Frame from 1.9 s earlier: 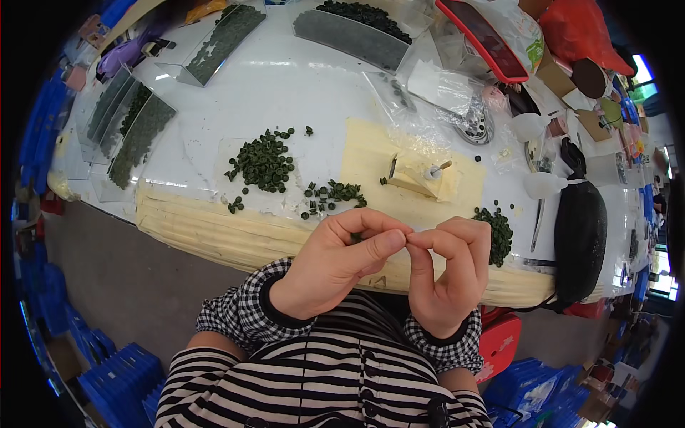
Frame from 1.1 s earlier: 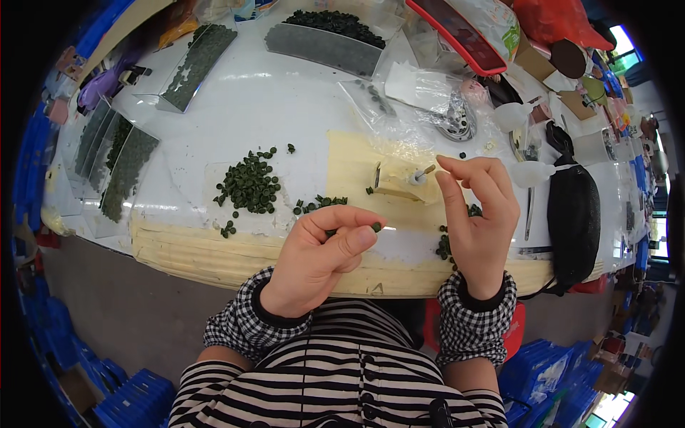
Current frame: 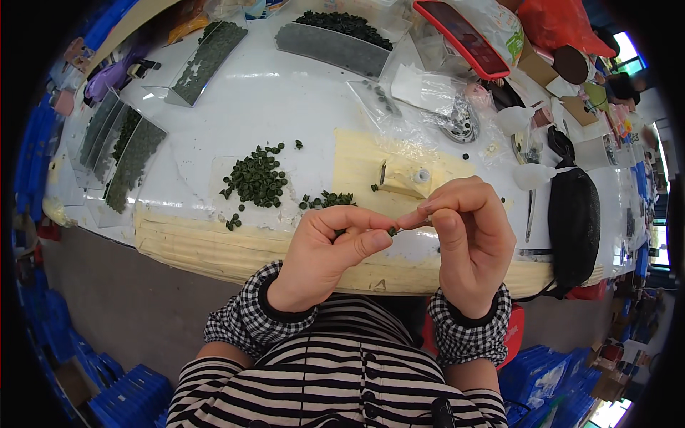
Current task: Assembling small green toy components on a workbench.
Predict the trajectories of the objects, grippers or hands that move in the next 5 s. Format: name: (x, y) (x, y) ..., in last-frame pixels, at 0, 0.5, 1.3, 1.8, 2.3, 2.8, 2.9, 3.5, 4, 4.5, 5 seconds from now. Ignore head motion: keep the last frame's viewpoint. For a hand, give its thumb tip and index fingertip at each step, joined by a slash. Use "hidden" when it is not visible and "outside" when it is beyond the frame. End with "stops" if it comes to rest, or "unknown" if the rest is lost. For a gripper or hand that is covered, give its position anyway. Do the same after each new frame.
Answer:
glue applicator needle: (418, 225) (437, 172) (430, 168) stops
small green toy cap: (393, 231) (373, 233) (370, 230) (378, 231) (387, 234) (392, 236) (391, 235) (392, 237) (392, 238) stops
small green toy disc: hidden hidden hidden (418, 235) (405, 233) (398, 234) (397, 233) (394, 237) (394, 238) stops
left hand: (382, 240)/(392, 225) (367, 243)/(376, 226) (365, 238)/(371, 223) (373, 240)/(379, 225) (379, 243)/(387, 227) (384, 245)/(388, 226) (383, 245)/(385, 224) (380, 244)/(384, 226) (381, 246)/(389, 229) stops
right hand: (443, 209)/(432, 207) (446, 168)/(455, 168) (454, 230)/(458, 226) (415, 240)/(423, 234) (407, 246)/(406, 227) (397, 245)/(404, 232) (396, 245)/(403, 232) (394, 247)/(400, 233) (393, 258)/(396, 234) (395, 258)/(401, 235) (392, 258)/(395, 238)

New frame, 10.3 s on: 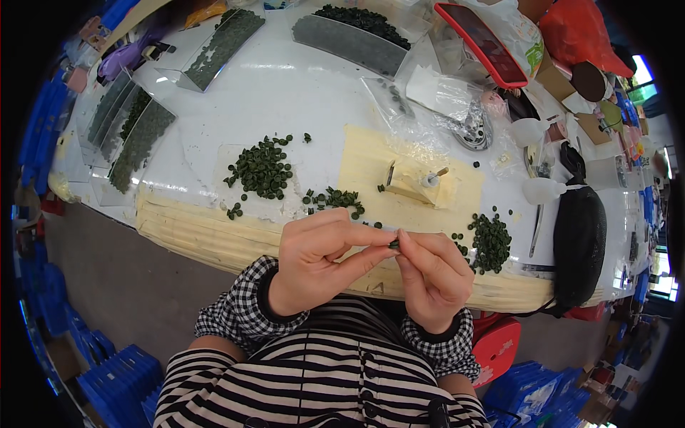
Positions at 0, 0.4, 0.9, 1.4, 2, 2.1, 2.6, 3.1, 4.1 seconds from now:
glue applicator needle: (440, 172) (440, 172) (440, 172) (440, 172) (440, 172) (440, 172) (440, 172) (436, 175) (418, 226)
small green toy cap: (394, 244) (358, 223) hidden hidden hidden hidden hidden hidden hidden
small green toy disc: (395, 244) (359, 223) hidden hidden hidden hidden hidden hidden hidden
handful of green toy caps: hidden hidden (328, 222) (359, 246) (345, 242) (342, 245) hidden hidden hidden
small green toy cap: hidden hidden hidden (378, 231) (393, 240) (394, 241) (396, 247) (381, 221) (389, 232)
left hand: (382, 249)/(390, 232) (351, 230)/(353, 212) (300, 181)/(353, 176) (330, 192)/(398, 203) (379, 241)/(394, 228) (382, 238)/(395, 226) (386, 255)/(394, 235) (370, 229)/(382, 216) (377, 239)/(388, 225)
right hand: (396, 253)/(401, 232) (414, 247)/(415, 226) (407, 252)/(411, 235) (399, 239)/(396, 218) (401, 243)/(407, 235) (404, 243)/(409, 238) (403, 249)/(411, 243) (444, 177)/(450, 168) (442, 208)/(437, 207)

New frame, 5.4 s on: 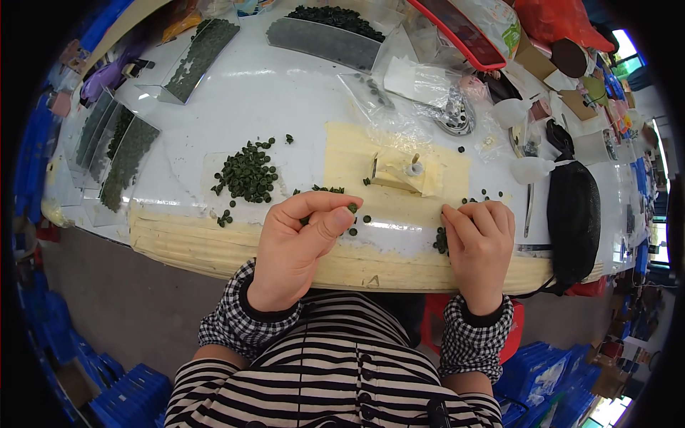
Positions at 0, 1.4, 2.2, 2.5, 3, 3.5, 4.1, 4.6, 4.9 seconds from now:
small green toy cap: (352, 208) (384, 231) (376, 222) (381, 227) (383, 230) stops
left hand: (346, 214)/(356, 203) (369, 229)/(380, 232) (367, 233)/(367, 212) (371, 236)/(374, 214) (373, 238)/(379, 217) (372, 240)/(375, 218) stops
right hand: (452, 221)/(455, 211) (389, 238)/(395, 227) (400, 238)/(404, 217) (390, 246)/(391, 221) (385, 251)/(386, 227) (387, 251)/(389, 225) (386, 251)/(387, 228) stops

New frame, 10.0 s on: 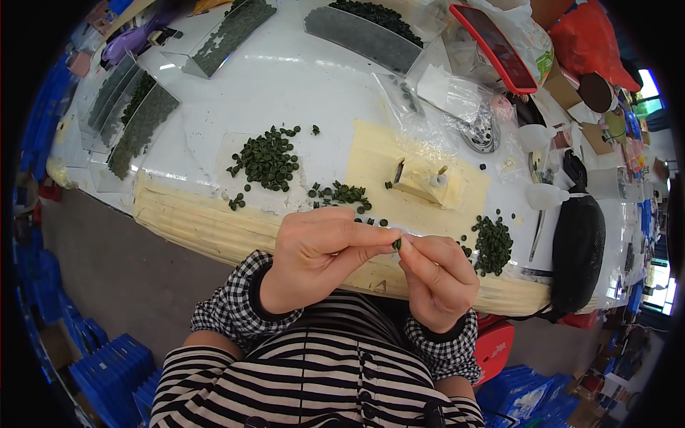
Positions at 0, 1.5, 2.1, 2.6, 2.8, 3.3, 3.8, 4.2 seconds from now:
glue applicator needle: (442, 171) (442, 171) (442, 171) (442, 171) (442, 171) (442, 171) (442, 171) (492, 199)
small green toy cap: hidden hidden hidden hidden (383, 230) (403, 249) (393, 222) (392, 221)
left hand: (383, 249)/(397, 231) (318, 183)/(350, 183) (328, 193)/(358, 183) (360, 210)/(385, 205) (367, 222)/(391, 225) (392, 249)/(407, 239) (384, 229)/(396, 217) (382, 228)/(393, 214)
right hand: (399, 260)/(400, 240) (445, 237)/(454, 240) (431, 242)/(435, 231) (432, 248)/(439, 228) (418, 251)/(428, 235) (408, 248)/(418, 243) (452, 188)/(461, 166) (484, 199)/(497, 195)

